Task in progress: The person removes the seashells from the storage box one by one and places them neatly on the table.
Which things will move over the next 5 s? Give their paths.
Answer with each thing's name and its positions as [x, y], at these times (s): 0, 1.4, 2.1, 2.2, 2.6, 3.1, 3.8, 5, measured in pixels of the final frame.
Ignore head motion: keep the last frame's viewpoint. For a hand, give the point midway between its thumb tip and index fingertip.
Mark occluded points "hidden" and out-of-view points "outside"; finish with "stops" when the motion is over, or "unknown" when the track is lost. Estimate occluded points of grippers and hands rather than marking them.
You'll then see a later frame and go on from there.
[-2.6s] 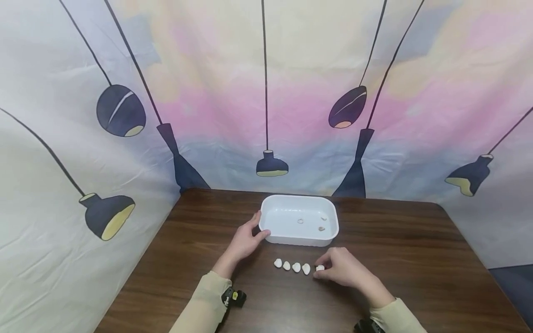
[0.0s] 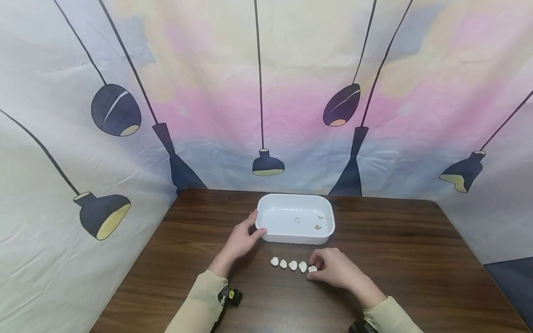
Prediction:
right hand: [304, 274] [306, 274] [307, 245] [307, 236] [297, 222] [295, 218] [292, 221] [288, 225]

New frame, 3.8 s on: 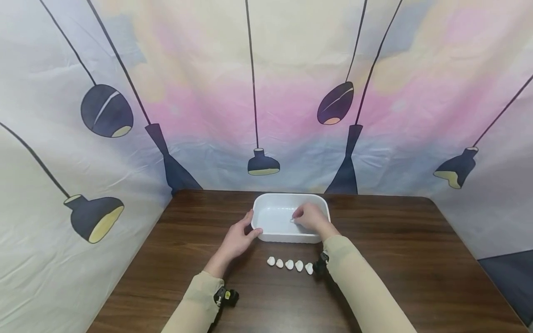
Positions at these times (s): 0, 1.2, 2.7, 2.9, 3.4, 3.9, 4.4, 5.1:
small white seashell: [293, 220] [291, 221] [292, 218] [294, 216] [307, 220] [322, 235] [319, 260] [319, 268]
right hand: [288, 220] [284, 224] [285, 220] [288, 217] [300, 223] [316, 241] [312, 264] [312, 272]

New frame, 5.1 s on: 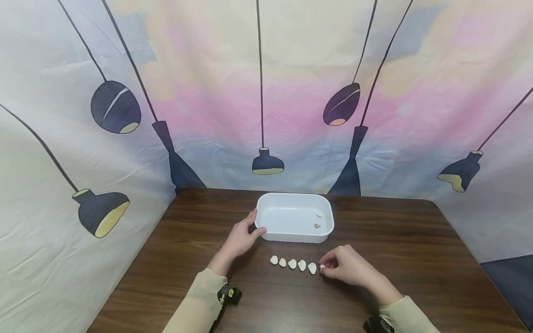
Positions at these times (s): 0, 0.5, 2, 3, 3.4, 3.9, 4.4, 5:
right hand: [315, 271] [314, 271] [317, 272] [318, 273] [318, 273] [321, 270] [314, 234] [303, 223]

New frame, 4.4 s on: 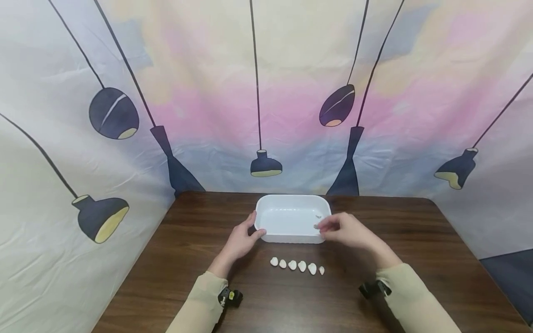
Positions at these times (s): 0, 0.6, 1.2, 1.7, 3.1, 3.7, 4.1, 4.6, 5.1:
right hand: [313, 235] [302, 223] [301, 226] [295, 227] [291, 229] stops

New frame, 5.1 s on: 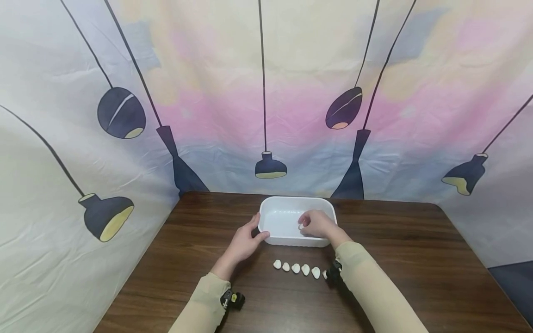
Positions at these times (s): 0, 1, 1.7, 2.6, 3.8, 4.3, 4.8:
small white and tan seashell: [301, 227] [305, 214] [341, 246] [336, 273] stops
right hand: [294, 229] [299, 215] [333, 247] [329, 277] stops

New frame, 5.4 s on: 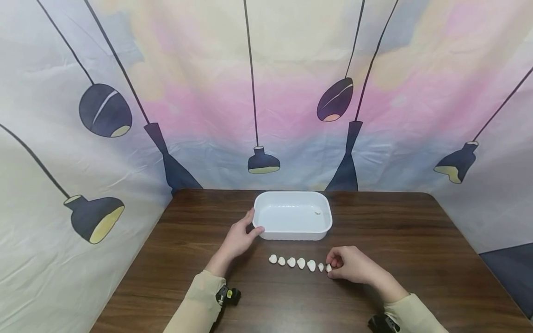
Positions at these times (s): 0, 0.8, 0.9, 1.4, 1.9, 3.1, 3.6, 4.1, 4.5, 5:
right hand: [322, 273] [322, 272] [321, 272] [322, 272] [322, 272] [322, 272] [323, 268] [314, 219] [304, 211] [300, 208]

